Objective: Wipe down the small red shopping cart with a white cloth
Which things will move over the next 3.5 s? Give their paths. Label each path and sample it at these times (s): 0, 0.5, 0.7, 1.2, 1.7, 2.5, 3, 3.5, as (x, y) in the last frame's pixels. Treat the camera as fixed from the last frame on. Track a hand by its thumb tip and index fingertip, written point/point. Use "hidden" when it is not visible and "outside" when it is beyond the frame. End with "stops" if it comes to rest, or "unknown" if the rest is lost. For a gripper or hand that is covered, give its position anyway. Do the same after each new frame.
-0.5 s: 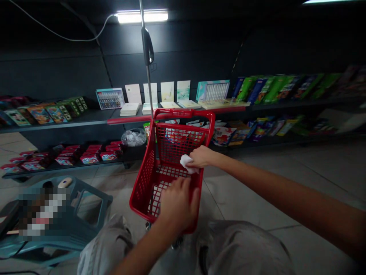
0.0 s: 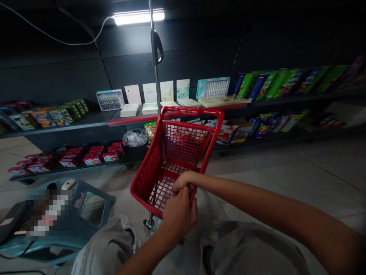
small red shopping cart: (174, 164) (175, 156) (177, 156) (181, 155) (183, 152) (184, 150) (181, 150) (181, 150)
white cloth: (190, 154) (191, 146) (192, 143) (177, 158) (194, 138) (163, 178) (200, 154) hidden
left hand: (194, 200)/(190, 194) (177, 187)/(174, 190) (170, 184)/(169, 185) (168, 180)/(167, 179) (166, 175)/(165, 178) (158, 169)/(155, 176) (151, 168)/(147, 176) (154, 168)/(151, 176)

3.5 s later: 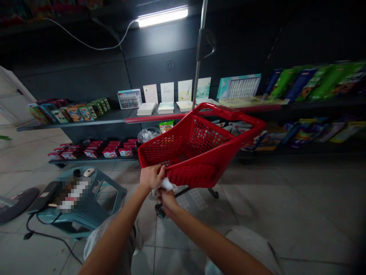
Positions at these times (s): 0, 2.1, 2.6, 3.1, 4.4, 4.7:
small red shopping cart: (193, 151) (192, 149) (189, 149) (188, 148) (185, 155) (177, 154)
white cloth: hidden (237, 158) (218, 165) (201, 172) (226, 143) (207, 156)
left hand: (164, 167)/(161, 174) (170, 161)/(164, 168) (167, 160)/(162, 168) (166, 160)/(160, 168) (155, 158)/(156, 153) (183, 172)/(186, 157)

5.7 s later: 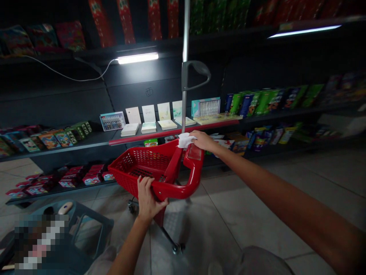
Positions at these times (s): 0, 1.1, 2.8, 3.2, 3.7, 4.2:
small red shopping cart: (159, 170) (160, 169) hidden hidden (158, 189) (145, 184)
white cloth: (186, 141) (160, 187) hidden hidden hidden (176, 179)
left hand: (165, 195)/(154, 179) (157, 195)/(147, 178) unknown
right hand: (189, 138)/(187, 137) (176, 192)/(169, 190) unknown

